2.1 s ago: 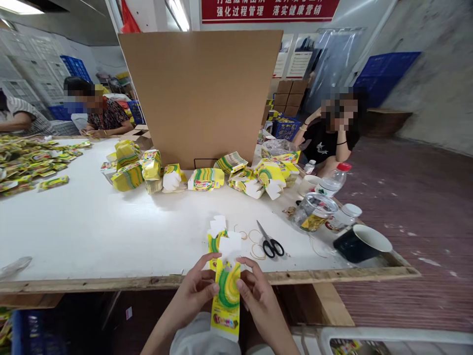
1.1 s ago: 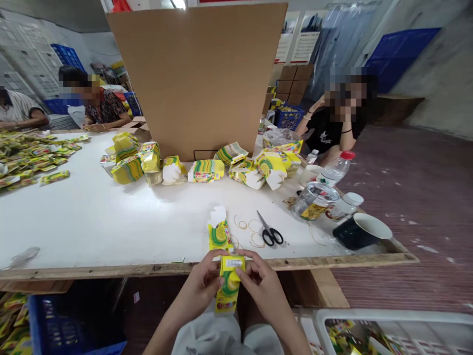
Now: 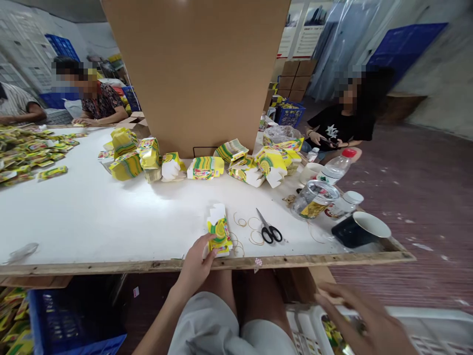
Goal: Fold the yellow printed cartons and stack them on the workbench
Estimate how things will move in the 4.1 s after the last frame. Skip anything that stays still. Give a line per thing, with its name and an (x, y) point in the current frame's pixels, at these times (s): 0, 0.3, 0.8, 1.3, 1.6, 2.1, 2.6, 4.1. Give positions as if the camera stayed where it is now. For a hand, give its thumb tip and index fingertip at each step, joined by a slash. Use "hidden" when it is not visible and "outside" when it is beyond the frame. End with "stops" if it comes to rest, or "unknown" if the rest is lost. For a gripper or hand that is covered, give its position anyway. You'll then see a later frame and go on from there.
yellow printed carton: (219, 232) (219, 232) (218, 235) (207, 259) (213, 258) (206, 261) (215, 273) hidden
left hand: (216, 249)/(219, 237) (214, 251)/(218, 239) (203, 240)/(207, 231) (201, 247)/(210, 242) (206, 250)/(212, 240) (205, 247)/(207, 247) (208, 266)/(205, 244) (216, 249)/(218, 236)
right hand: (302, 291)/(301, 281) (227, 237)/(230, 240) (227, 241)/(228, 241) (214, 259)/(216, 258) (215, 260)/(219, 267) (211, 266)/(217, 274) (225, 262)/(224, 245) (301, 284)/(302, 282)

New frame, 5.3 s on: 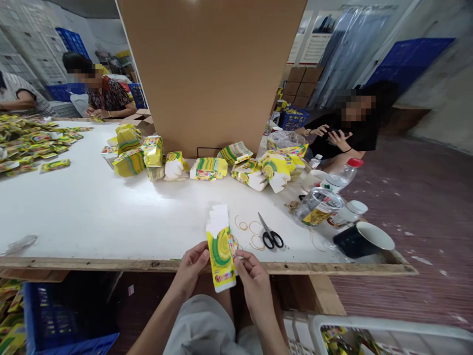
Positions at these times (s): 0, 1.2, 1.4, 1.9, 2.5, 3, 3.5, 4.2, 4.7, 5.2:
yellow printed carton: (221, 253) (213, 268) (216, 269) (217, 269) (231, 267) (225, 266) (228, 284) (230, 284) (232, 290) hidden
yellow printed carton: hidden hidden hidden hidden hidden (219, 222) (219, 222) (219, 222) (219, 222) (221, 235)
right hand: (237, 255)/(235, 252) (218, 266)/(220, 266) (221, 266)/(222, 266) (221, 266)/(225, 267) (228, 262)/(230, 264) (225, 265)/(226, 270) (234, 267)/(232, 248) (246, 259)/(237, 254) (230, 268)/(229, 259) unknown

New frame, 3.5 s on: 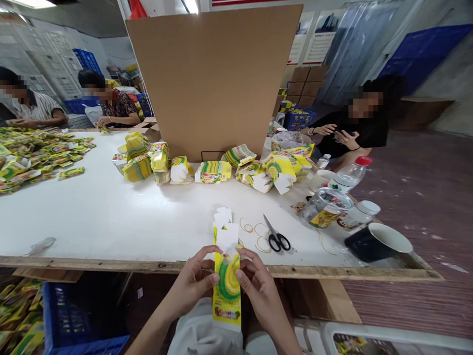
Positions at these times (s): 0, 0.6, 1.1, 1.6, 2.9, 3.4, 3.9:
yellow printed carton: (228, 282) (229, 284) (231, 292) hidden hidden hidden hidden
yellow printed carton: (222, 223) (222, 223) (222, 223) (225, 238) (225, 267) (225, 273) (225, 272)
left hand: (221, 274)/(222, 252) (225, 279)/(226, 257) (229, 282)/(229, 258) (222, 257)/(227, 250) (223, 259)/(232, 255) (128, 120)/(136, 125) unknown
right hand: (237, 269)/(235, 250) (249, 261)/(240, 256) (234, 271)/(233, 262) unknown

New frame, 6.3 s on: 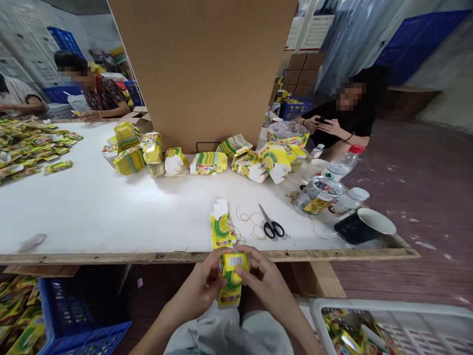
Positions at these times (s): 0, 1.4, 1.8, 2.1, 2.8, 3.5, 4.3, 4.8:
yellow printed carton: (222, 227) (218, 223) (218, 222) (217, 229) (221, 250) (240, 281) (253, 296) hidden
left hand: (229, 280)/(234, 252) (221, 244)/(226, 235) (222, 248)/(227, 238) (207, 236)/(211, 227) (222, 248)/(223, 244) (231, 277)/(228, 242) (240, 278)/(242, 252) (244, 253)/(249, 246)

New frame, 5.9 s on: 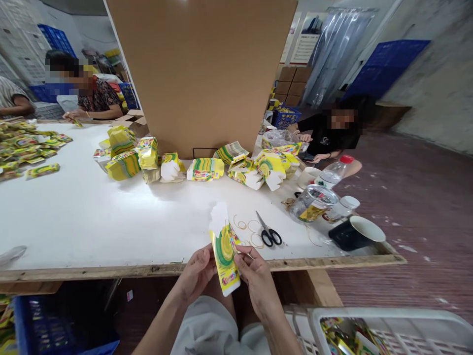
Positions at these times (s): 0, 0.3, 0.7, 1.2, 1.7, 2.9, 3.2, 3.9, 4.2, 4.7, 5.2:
yellow printed carton: (225, 257) (232, 275) (243, 274) (267, 305) (262, 311) hidden hidden hidden hidden hidden hidden
yellow printed carton: hidden (227, 228) (227, 228) (227, 228) (227, 228) (227, 228) (227, 228) (229, 237) (227, 265) (231, 267) (243, 303)
left hand: (212, 249)/(228, 246) (219, 260)/(229, 260) (227, 259)/(227, 250) (236, 290)/(232, 266) (233, 288)/(225, 247) (263, 313)/(260, 286) (234, 282)/(239, 263) (216, 249)/(217, 236) (219, 262)/(229, 255) (225, 266)/(212, 245) (233, 299)/(233, 260)
right hand: (234, 254)/(234, 250) (234, 266)/(232, 261) (238, 266)/(238, 272) (248, 275)/(244, 258) (250, 271)/(247, 266) (270, 290)/(262, 284) unknown

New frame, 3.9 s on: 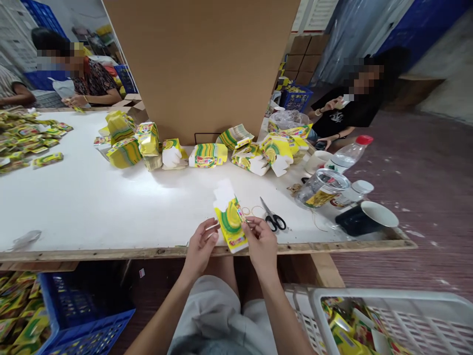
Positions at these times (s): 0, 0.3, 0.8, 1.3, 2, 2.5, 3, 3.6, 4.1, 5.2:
yellow printed carton: (231, 222) (228, 250) (234, 252) (245, 288) (249, 291) hidden hidden hidden hidden hidden
yellow printed carton: hidden (234, 218) (234, 218) (234, 218) (234, 218) (234, 218) (230, 218) (232, 249) (235, 250) (244, 275)
left hand: (218, 233)/(220, 221) (221, 246)/(231, 239) (228, 250)/(214, 230) (236, 280)/(236, 244) (239, 275)/(241, 249) (238, 252)/(241, 236) (232, 243)/(234, 236) (225, 244)/(234, 235) (232, 247)/(219, 224) (237, 267)/(241, 242)
right hand: (241, 223)/(242, 221) (234, 249)/(233, 244) (238, 255)/(242, 245) (251, 258)/(249, 260) (246, 259)/(243, 249) (324, 291)/(323, 284) (241, 217)/(245, 218) (239, 248)/(238, 246) (238, 253)/(241, 248) (247, 257)/(245, 244)

